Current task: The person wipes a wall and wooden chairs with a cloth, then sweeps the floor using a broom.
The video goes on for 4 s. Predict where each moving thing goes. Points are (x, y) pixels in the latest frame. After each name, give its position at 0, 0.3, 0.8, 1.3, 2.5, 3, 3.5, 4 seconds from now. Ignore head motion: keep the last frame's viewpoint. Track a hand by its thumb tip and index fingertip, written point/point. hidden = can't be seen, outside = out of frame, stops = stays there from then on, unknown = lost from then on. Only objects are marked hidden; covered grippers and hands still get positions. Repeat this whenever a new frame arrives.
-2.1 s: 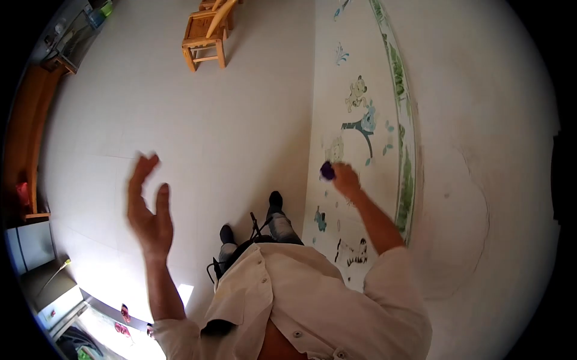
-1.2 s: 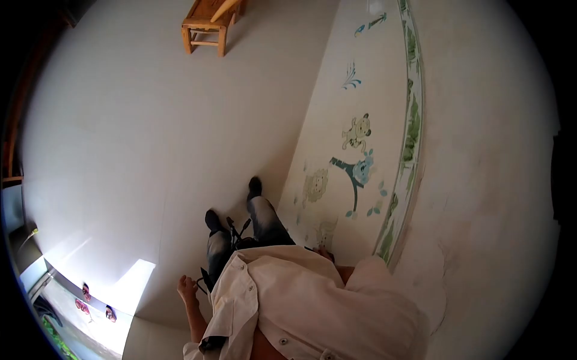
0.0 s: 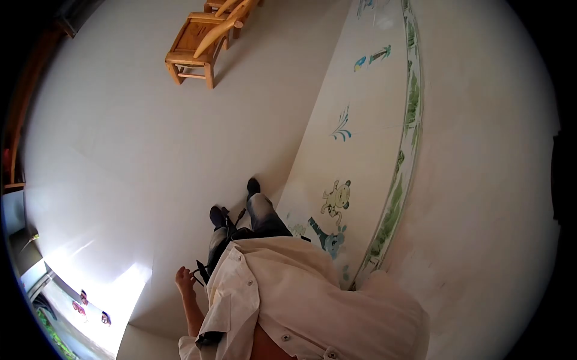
purple cloth: (339, 171) (319, 192) (376, 68) hidden hidden (365, 45) (356, 55) hidden
left hand: (187, 270)/(185, 266) (197, 252)/(194, 251) (217, 214)/(212, 216) (210, 204)/(206, 205) (244, 115)/(238, 121) (272, 86)/(265, 92) (280, 62)/(272, 70) (274, 64)/(268, 69)
right hand: (309, 283)/(308, 276) (328, 194)/(329, 189) (375, 74)/(379, 68) (336, 205)/(337, 200) (362, 137)/(358, 136) (368, 48)/(369, 44) (361, 55)/(362, 55) (375, 81)/(374, 81)

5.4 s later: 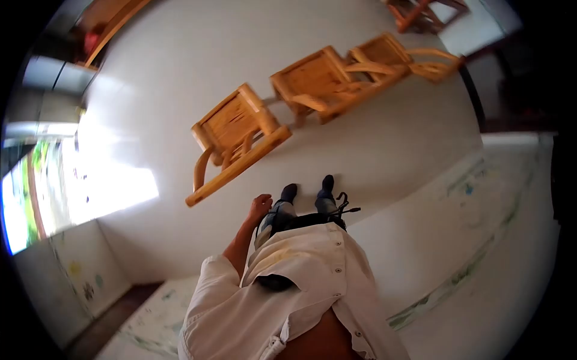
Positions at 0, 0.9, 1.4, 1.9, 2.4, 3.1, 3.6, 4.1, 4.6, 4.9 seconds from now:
purple cloth: hidden (223, 102) (183, 122) (227, 93) (221, 101) (246, 115) (221, 136) (213, 123) (194, 128) (226, 132)
light wooden chair: (236, 138) (238, 130) (228, 129) (225, 127) (226, 126) (227, 130) (230, 131) (225, 133) (224, 132) (230, 130)
left hand: (269, 199)/(269, 196) (182, 186)/(181, 186) stops
right hand: (348, 284)/(349, 285) (220, 99)/(221, 96) (190, 120)/(185, 120) (232, 95)/(232, 94) (226, 100)/(226, 98) (249, 118)/(249, 117) (228, 134)/(228, 135) (216, 132)/(213, 130) (200, 133)/(194, 134) (233, 129)/(231, 132)

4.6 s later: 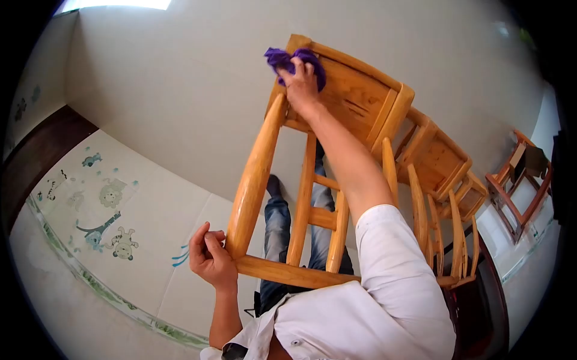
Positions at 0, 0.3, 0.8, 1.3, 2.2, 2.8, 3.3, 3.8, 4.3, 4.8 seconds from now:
purple cloth: (293, 63) (321, 122) (360, 138) (313, 93) (305, 236) (264, 121) (264, 124) (296, 293) (250, 289) (373, 260)
light wooden chair: (325, 137) (338, 147) (333, 150) (341, 143) (342, 205) (314, 180) (321, 174) (340, 219) (346, 217) (345, 220)
left hand: (209, 235)/(208, 225) (209, 234)/(209, 224) (208, 235)/(209, 225) (208, 236)/(208, 225) (203, 245)/(204, 231) (203, 241)/(201, 231) (201, 244)/(200, 232) (199, 243)/(207, 227) (198, 235)/(209, 223) (197, 243)/(210, 234)
right hand: (292, 82)/(282, 70) (334, 135)/(327, 131) (363, 152)/(362, 148) (322, 102)/(319, 95) (327, 244)/(308, 226) (260, 120)/(271, 111) (263, 130)/(268, 119) (311, 303)/(308, 301) (269, 296)/(266, 292) (378, 265)/(384, 254)

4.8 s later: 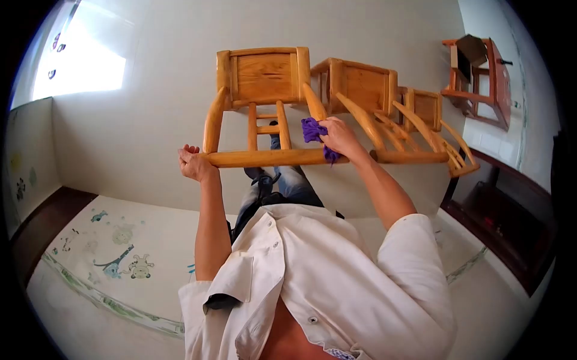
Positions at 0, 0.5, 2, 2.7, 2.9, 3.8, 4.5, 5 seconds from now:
purple cloth: (316, 134) (301, 90) (231, 138) (240, 120) (237, 130) (186, 163) (333, 178) (368, 82)
light wooden chair: (266, 103) (257, 84) (239, 98) (228, 89) (230, 93) (248, 118) (262, 115) (295, 67)
left hand: (180, 150)/(189, 146) (178, 151)/(186, 146) (177, 150)/(186, 147) (178, 151)/(186, 147) (178, 150)/(186, 147) (168, 155)/(187, 140) (240, 175)/(233, 151) (250, 83)/(250, 67)
right hand: (323, 136)/(321, 125) (304, 85)/(303, 84) (248, 146)/(244, 137) (244, 122)/(246, 120) (238, 139)/(244, 136) (207, 169)/(191, 163) (348, 172)/(346, 165) (371, 82)/(372, 77)

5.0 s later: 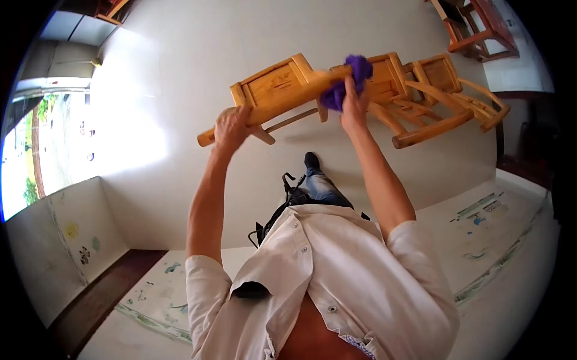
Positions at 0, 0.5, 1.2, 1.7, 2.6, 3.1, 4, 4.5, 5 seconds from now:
purple cloth: (350, 79) (232, 49) (219, 115) (226, 25) (256, 47) (271, 77) (215, 53) (246, 93) (264, 89)
light wooden chair: (283, 96) (254, 62) (197, 60) (219, 44) (230, 83) (225, 66) (216, 58) (228, 59) (234, 69)
left hand: (257, 124)/(250, 111) (203, 76)/(201, 76) (179, 83)/(172, 88) (180, 77)/(173, 75) (167, 106)/(158, 105) (170, 100)/(163, 98) (174, 92)/(164, 91) (180, 83)/(174, 81) (179, 88)/(167, 84)
right hand: (350, 79)/(352, 73) (216, 62)/(223, 58) (227, 114)/(227, 108) (229, 33)/(227, 27) (263, 53)/(261, 46) (274, 74)/(271, 74) (223, 57)/(217, 54) (250, 101)/(246, 96) (276, 98)/(270, 92)

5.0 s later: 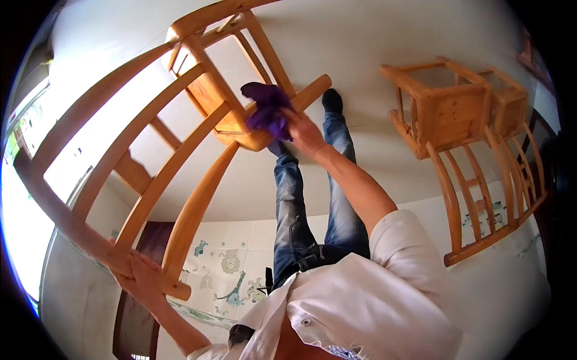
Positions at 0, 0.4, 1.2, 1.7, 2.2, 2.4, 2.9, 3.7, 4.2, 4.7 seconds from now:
purple cloth: (267, 110) (338, 82) (286, 81) (250, 118) (220, 70) (241, 136) (370, 153) (284, 105) (277, 39) (216, 153)
light wooden chair: (200, 101) (202, 96) (191, 95) (180, 102) (180, 105) (168, 114) (143, 175) (183, 206) (225, 138) (221, 139)
left hand: (135, 255)/(111, 242) (133, 255)/(110, 243) (133, 256)/(109, 240) (133, 256)/(111, 241) (133, 256)/(114, 244) (130, 257)/(118, 251) (47, 192)/(51, 185) (172, 299)/(165, 298) (166, 291)/(168, 289) (165, 285)/(166, 285)
right hand: (290, 129)/(280, 118) (342, 84)/(341, 79) (286, 73)/(281, 72) (253, 122)/(248, 111) (225, 101)/(214, 82) (258, 153)/(248, 147) (381, 155)/(376, 143) (295, 114)/(283, 91) (303, 61)/(293, 54) (257, 148)/(232, 143)

